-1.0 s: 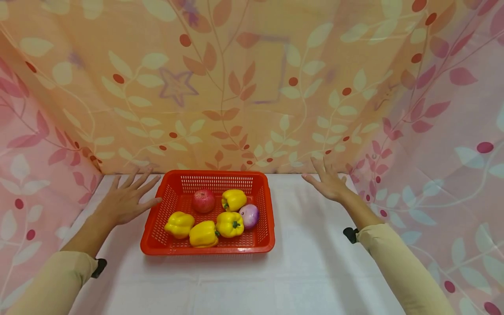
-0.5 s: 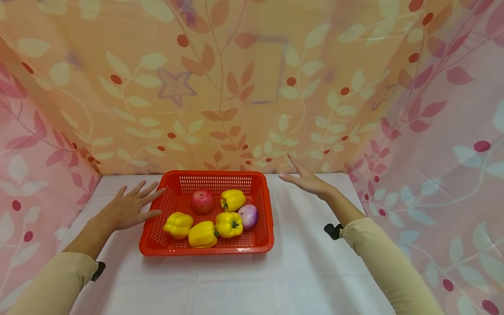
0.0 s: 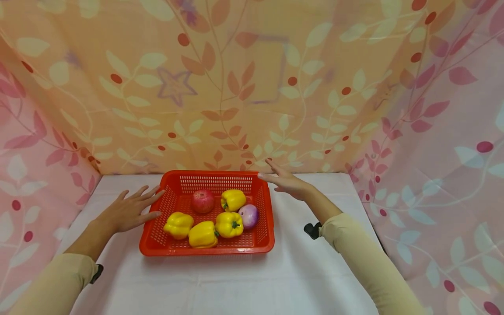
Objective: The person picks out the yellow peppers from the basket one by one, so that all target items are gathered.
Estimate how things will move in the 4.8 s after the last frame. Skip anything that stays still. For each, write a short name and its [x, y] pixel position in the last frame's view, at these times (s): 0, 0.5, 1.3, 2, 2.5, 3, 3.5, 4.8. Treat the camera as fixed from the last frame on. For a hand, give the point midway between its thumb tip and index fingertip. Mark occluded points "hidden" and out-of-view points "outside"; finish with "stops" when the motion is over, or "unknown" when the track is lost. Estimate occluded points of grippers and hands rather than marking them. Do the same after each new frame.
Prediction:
yellow bell pepper: [232, 199] [232, 199] [232, 199] [227, 201] [225, 201] [226, 196] [245, 169] [316, 182]
right hand: [262, 168] [242, 175] [229, 181] [226, 193] [225, 195] [226, 190] [243, 162] [319, 176]

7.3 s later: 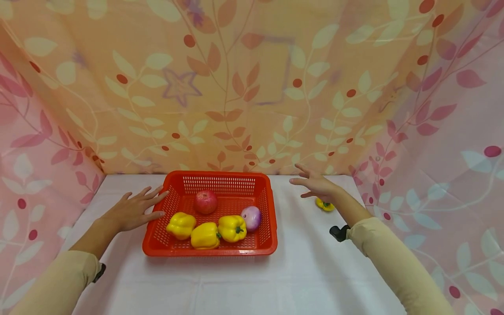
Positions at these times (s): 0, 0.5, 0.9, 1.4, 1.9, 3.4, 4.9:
yellow bell pepper: [232, 228] [232, 228] [232, 228] [232, 228] [232, 228] [231, 229] [268, 172]
right hand: [293, 172] [262, 179] [245, 188] [228, 205] [221, 211] [221, 224] [269, 163]

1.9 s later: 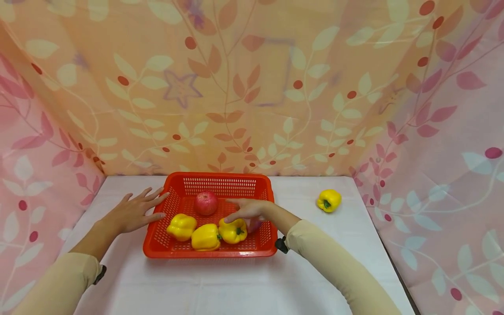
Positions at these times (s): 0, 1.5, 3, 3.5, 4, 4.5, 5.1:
yellow bell pepper: [232, 230] [232, 231] [269, 174] [283, 179] [287, 189] [294, 197] [300, 200]
right hand: [222, 212] [221, 226] [270, 164] [285, 170] [289, 181] [296, 188] [302, 190]

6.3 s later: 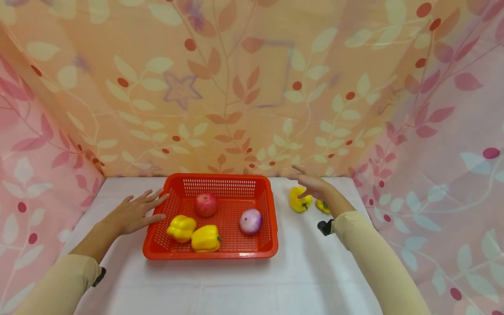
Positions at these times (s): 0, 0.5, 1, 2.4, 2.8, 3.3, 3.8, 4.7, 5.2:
yellow bell pepper: [206, 239] [206, 239] [206, 239] [206, 239] [205, 239] [207, 238] [217, 231] [260, 210] [290, 207]
right hand: [289, 171] [257, 174] [226, 199] [199, 235] [198, 238] [199, 239] [210, 230] [257, 206] [289, 203]

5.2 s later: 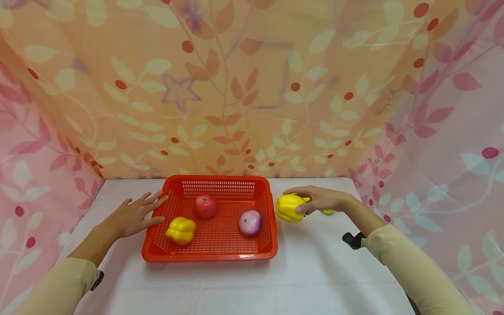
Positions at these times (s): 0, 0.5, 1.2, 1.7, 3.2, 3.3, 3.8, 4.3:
yellow bell pepper: [290, 208] [316, 215] [331, 225] stops
right hand: [289, 204] [316, 211] [332, 220] [333, 219] [294, 188] [285, 188] [249, 196] [223, 202]

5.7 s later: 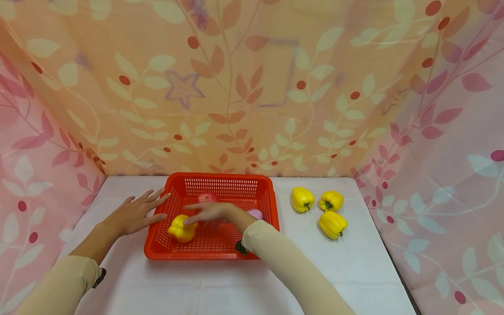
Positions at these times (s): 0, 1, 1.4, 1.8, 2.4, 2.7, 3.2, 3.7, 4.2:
yellow bell pepper: [183, 228] [182, 228] [188, 225] [205, 216] [241, 208] [262, 209] [287, 208] [300, 216] [302, 220]
right hand: [180, 217] [173, 224] [179, 220] [198, 212] [237, 202] [260, 202] [288, 202] [302, 209] [306, 212]

